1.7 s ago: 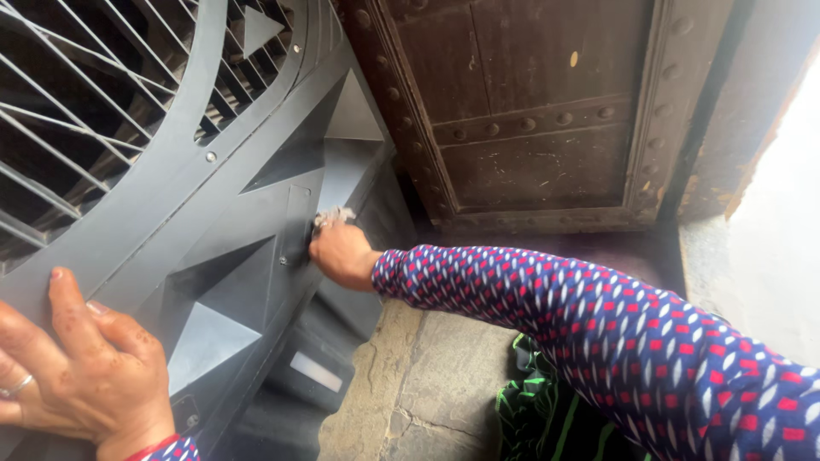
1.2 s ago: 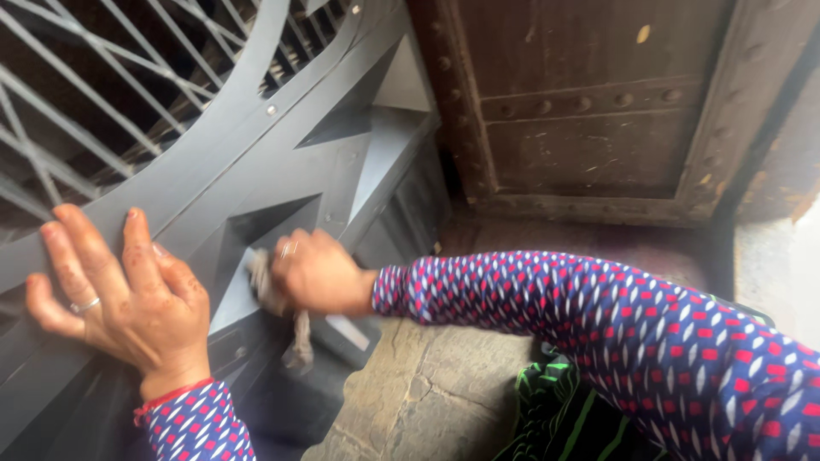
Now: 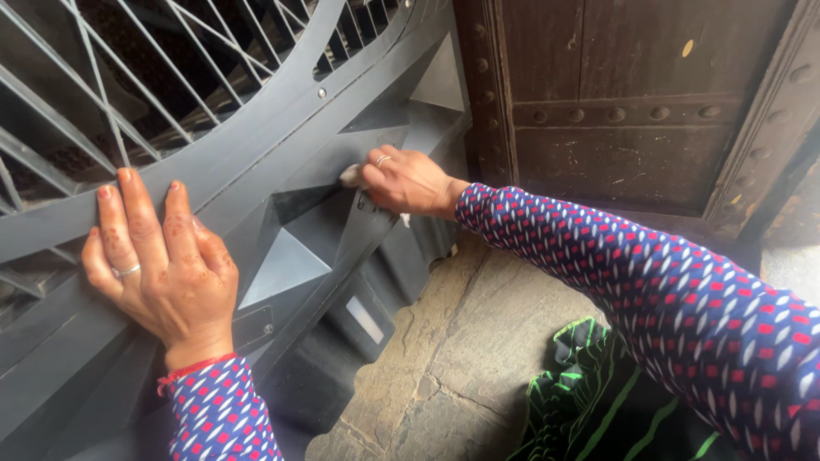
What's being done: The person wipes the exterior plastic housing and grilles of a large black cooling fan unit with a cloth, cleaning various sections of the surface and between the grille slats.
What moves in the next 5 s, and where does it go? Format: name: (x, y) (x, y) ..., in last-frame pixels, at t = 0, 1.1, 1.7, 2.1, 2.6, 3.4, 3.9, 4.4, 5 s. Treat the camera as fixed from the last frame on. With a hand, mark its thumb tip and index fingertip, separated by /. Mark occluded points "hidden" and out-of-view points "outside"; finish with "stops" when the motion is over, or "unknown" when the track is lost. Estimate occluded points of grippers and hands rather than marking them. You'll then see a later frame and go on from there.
small off-white cloth: (354, 177) (368, 113) (270, 188) (267, 201) (264, 217) (261, 245) (250, 332) (305, 225) (217, 327)
left hand: (177, 221)/(177, 198) (178, 220)/(179, 198) (192, 222)/(185, 198) (194, 224)/(189, 198) (190, 221)/(187, 199) (190, 222)/(185, 198) (189, 222)/(187, 200) (183, 220)/(182, 197) (120, 268)/(109, 232)
right hand: (372, 192)/(364, 179) (369, 131)/(366, 117) (285, 224)/(270, 210) (286, 301)/(261, 299) (289, 234)/(283, 212) (288, 269)/(283, 252) (287, 349)/(268, 342) (330, 233)/(322, 221) (263, 341)/(238, 333)

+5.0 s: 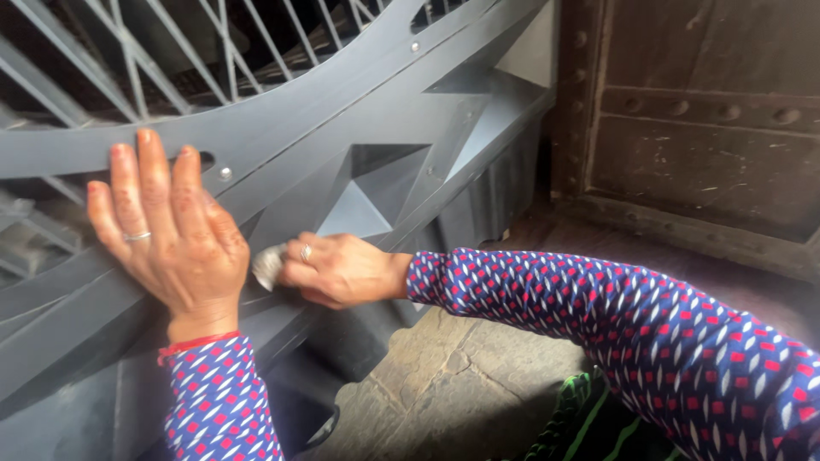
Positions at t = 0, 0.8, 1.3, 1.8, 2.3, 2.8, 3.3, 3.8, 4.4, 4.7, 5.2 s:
small off-white cloth: (269, 266) (264, 235) (282, 304) (265, 256) (257, 279) (261, 285) (297, 332) (209, 248) (113, 256) (159, 305) outside
left hand: (197, 192)/(191, 157) (180, 226)/(161, 182) (174, 234)/(151, 193) (185, 245)/(157, 204) (198, 235)/(166, 195) (210, 250)/(148, 205) (232, 269)/(196, 225) (202, 262)/(162, 235) (168, 286)/(139, 238) (146, 291)/(126, 247) (11, 351)/outside
right hand: (308, 287)/(288, 275) (286, 229)/(256, 196) (315, 303)/(289, 295) (288, 252)/(257, 229) (268, 249)/(232, 242) (289, 280)/(255, 270) (312, 304)/(294, 296) (220, 213)/(204, 220) (212, 203)/(199, 188) (223, 230)/(161, 198) (226, 245)/(172, 212)

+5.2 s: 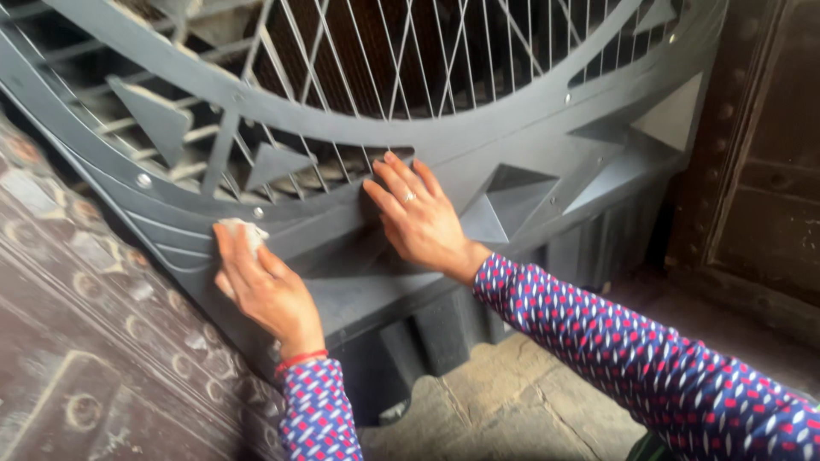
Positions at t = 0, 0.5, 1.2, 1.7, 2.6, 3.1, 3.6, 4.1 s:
small off-white cloth: (246, 236) (353, 266) (204, 257) (319, 302) (267, 290) (334, 246) (378, 239) (328, 282)
left hand: (255, 244)/(233, 222) (346, 244)/(345, 215) (218, 274)/(211, 247) (357, 243)/(353, 215) (266, 272)/(252, 288) (338, 241)/(329, 241) (372, 258)/(379, 238) (321, 289)/(325, 269)
right hand: (386, 217)/(366, 182) (378, 218)/(367, 179) (385, 215)/(370, 179) (389, 204)/(374, 179) (389, 195)/(374, 183) (388, 202)/(377, 191) (388, 206)/(377, 196) (388, 205)/(379, 202)

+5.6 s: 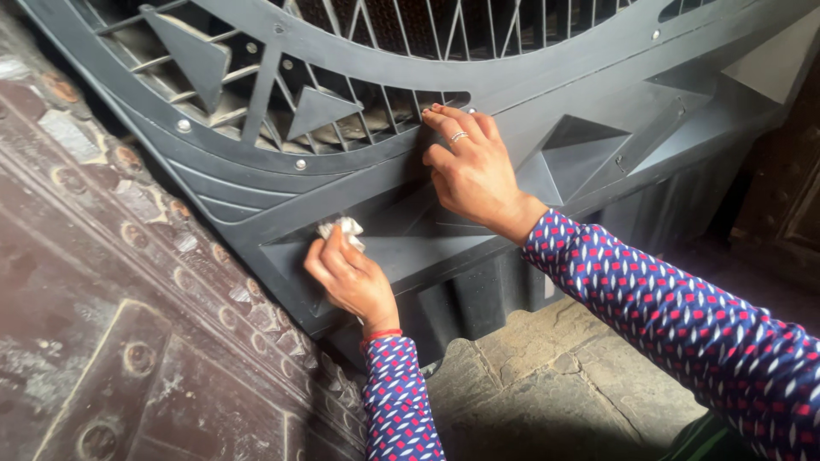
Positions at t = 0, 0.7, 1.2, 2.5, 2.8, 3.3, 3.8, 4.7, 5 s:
small off-white cloth: (343, 233) (357, 245) (362, 255) (378, 264) (393, 274) (469, 264) (408, 281) (353, 268) (345, 250)
left hand: (344, 235)/(340, 227) (359, 244)/(364, 230) (365, 251)/(366, 246) (416, 252)/(397, 241) (439, 249)/(429, 242) (466, 266)/(465, 253) (402, 278)/(398, 268) (369, 277)/(359, 261) (357, 264)/(345, 244)

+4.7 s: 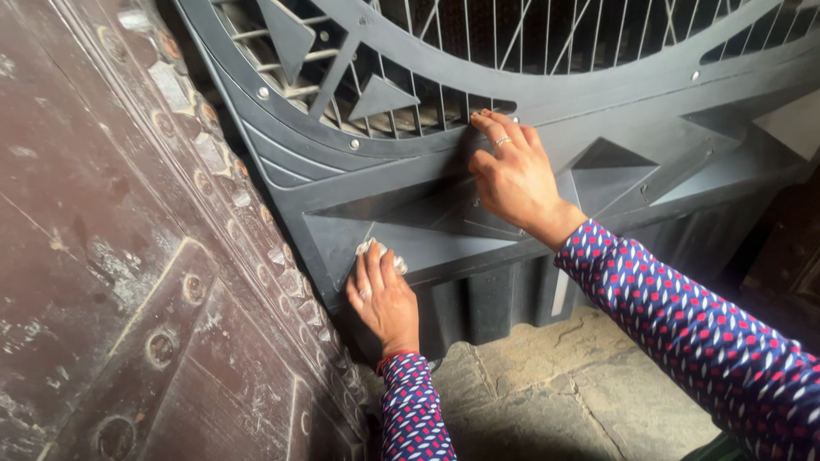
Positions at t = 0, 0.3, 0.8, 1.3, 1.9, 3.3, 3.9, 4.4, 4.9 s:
small off-white cloth: (381, 257) (377, 238) (385, 257) (372, 249) (353, 281) (328, 261) (377, 268) (472, 264) (454, 243)
left hand: (393, 268)/(386, 252) (386, 253)/(379, 233) (394, 269)/(389, 250) (384, 257)/(374, 238) (375, 281)/(367, 260) (382, 252)/(346, 231) (421, 252)/(399, 235) (452, 242)/(463, 234) (378, 229)/(392, 218)
right hand: (483, 175)/(478, 169) (488, 178)/(483, 172) (489, 178)/(484, 172) (488, 176)/(480, 170) (487, 173)/(483, 169) (489, 182)/(484, 177) (483, 191)/(476, 184) (476, 214)/(468, 204) (455, 232)/(444, 204)

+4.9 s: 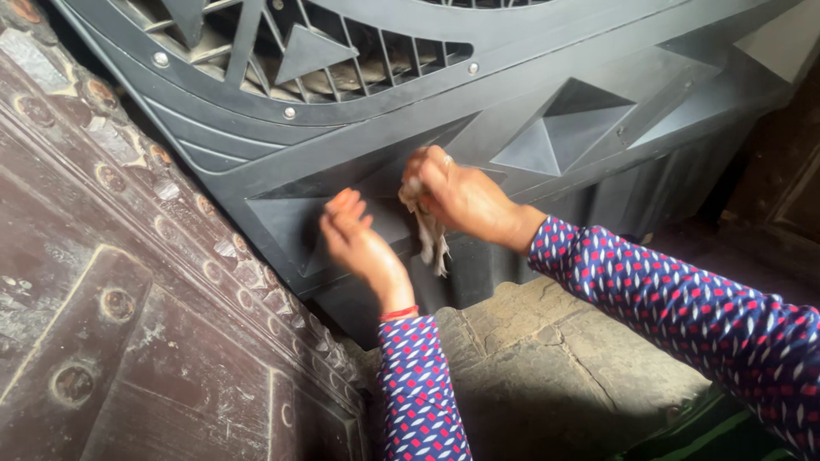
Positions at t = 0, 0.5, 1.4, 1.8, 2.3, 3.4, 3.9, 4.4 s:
small off-white cloth: (423, 214) (477, 204) (550, 190) (462, 242) (502, 148) (551, 130) (565, 108) (556, 115)
left hand: (335, 205)/(352, 190) (334, 181)/(345, 175) (391, 191)/(386, 167) (381, 195)/(379, 173) stops
right hand: (423, 202)/(407, 171) (408, 256)/(385, 229) (564, 196)/(563, 181) (483, 259)/(480, 243) (525, 166)/(523, 148) (551, 152)/(556, 144) (565, 98)/(580, 98) (536, 153)/(558, 116)

